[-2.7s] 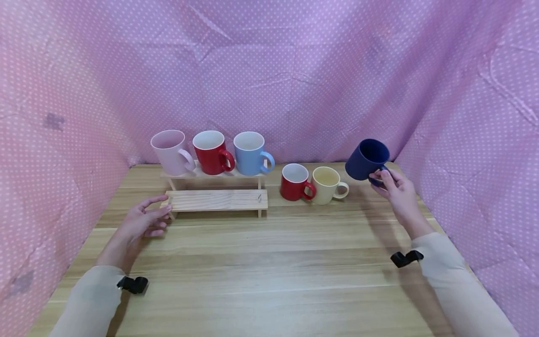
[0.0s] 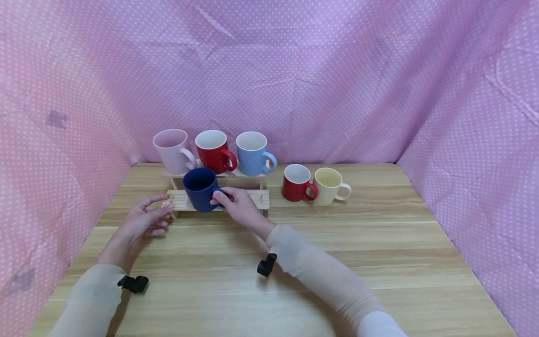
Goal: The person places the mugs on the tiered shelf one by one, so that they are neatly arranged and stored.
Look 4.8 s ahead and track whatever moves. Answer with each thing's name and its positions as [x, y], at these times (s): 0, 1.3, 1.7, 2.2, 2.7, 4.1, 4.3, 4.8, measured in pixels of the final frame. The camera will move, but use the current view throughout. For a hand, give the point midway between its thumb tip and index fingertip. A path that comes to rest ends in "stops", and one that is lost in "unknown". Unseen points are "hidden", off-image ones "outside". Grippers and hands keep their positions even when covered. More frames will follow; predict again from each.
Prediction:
right hand: [208, 195] [215, 191] [237, 192] [314, 170] [350, 181] [342, 186] stops

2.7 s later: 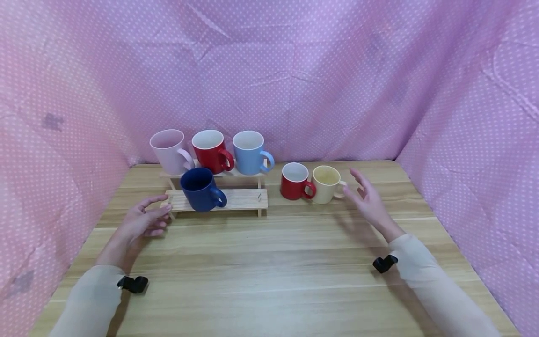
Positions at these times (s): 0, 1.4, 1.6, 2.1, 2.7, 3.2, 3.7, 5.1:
pale yellow mug: [325, 184] [325, 184] [325, 184] [326, 184] [329, 185] [328, 173] [273, 188] [237, 189]
right hand: [347, 179] [340, 184] [340, 183] [339, 184] [344, 187] [348, 181] [293, 192] [249, 198]

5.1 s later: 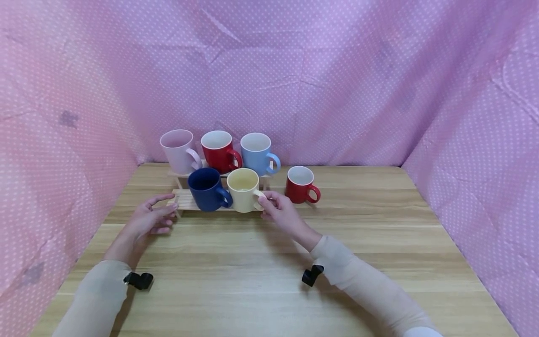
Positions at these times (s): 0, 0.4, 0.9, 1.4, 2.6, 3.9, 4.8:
red mug with white inside: [300, 184] [300, 184] [300, 184] [300, 184] [299, 189] [278, 193] [264, 191]
right hand: [255, 199] [255, 200] [262, 198] [317, 178] [308, 194] [290, 200] [272, 201]

